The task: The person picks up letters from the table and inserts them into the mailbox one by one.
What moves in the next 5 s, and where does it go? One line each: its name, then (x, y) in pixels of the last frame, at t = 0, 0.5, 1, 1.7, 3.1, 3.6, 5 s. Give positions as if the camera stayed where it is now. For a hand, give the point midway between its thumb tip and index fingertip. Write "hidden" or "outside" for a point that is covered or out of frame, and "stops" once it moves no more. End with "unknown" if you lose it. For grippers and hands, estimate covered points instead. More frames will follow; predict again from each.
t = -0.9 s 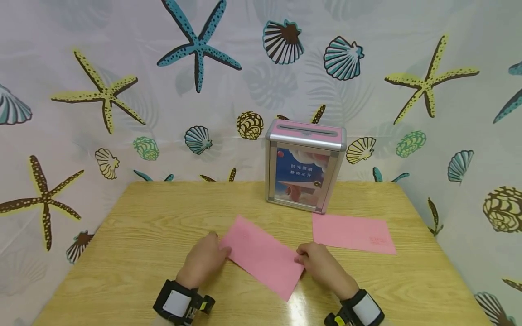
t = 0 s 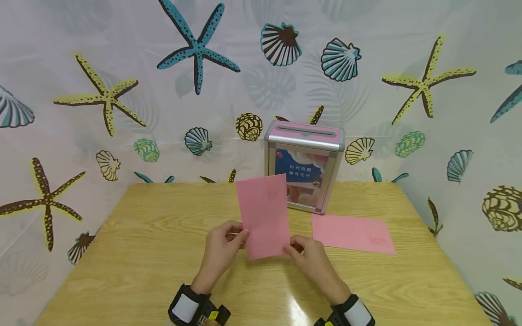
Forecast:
pink envelope: (264, 219) (272, 220) (281, 200) (308, 138) (315, 103) (311, 102) (311, 117)
left hand: (251, 228) (257, 224) (264, 206) (278, 146) (294, 110) (292, 110) (294, 115)
right hand: (284, 244) (287, 246) (297, 227) (314, 179) (328, 130) (327, 130) (332, 121)

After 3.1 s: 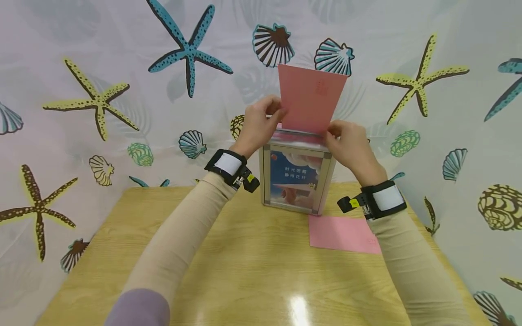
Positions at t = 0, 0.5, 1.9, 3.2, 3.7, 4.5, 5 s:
pink envelope: (308, 104) (304, 103) (305, 118) (301, 126) (299, 131) hidden hidden
left hand: (287, 111) (286, 111) (287, 116) (289, 116) (287, 127) (263, 191) (242, 220)
right hand: (322, 131) (321, 131) (326, 122) (319, 121) (315, 133) (303, 192) (329, 220)

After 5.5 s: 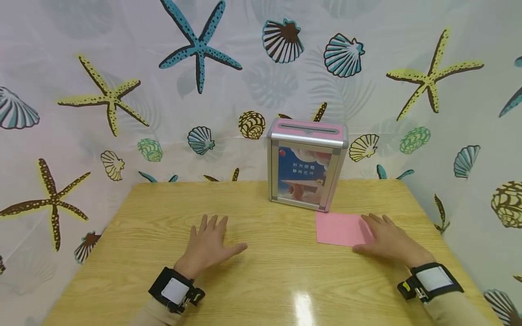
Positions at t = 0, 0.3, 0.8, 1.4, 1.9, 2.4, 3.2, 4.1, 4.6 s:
pink envelope: (355, 230) (343, 238) (313, 250) (296, 260) (293, 262) (292, 255) (282, 223) (281, 211) (304, 165)
left hand: (239, 227) (244, 234) (261, 238) (270, 254) (267, 253) (261, 238) (272, 231) (273, 214) (287, 169)
right hand: (354, 229) (345, 238) (317, 248) (308, 252) (313, 254) (316, 247) (310, 229) (303, 233) (318, 192)

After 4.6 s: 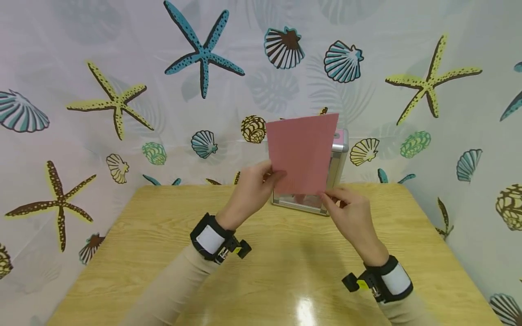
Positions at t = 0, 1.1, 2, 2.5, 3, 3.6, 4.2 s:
pink envelope: (301, 158) (333, 94) (317, 98) (317, 110) (313, 118) (312, 124) hidden
left hand: (288, 171) (312, 104) (301, 115) (299, 117) (299, 115) (295, 112) (290, 125)
right hand: (319, 194) (340, 124) (330, 127) (330, 125) (331, 123) (333, 122) (334, 129)

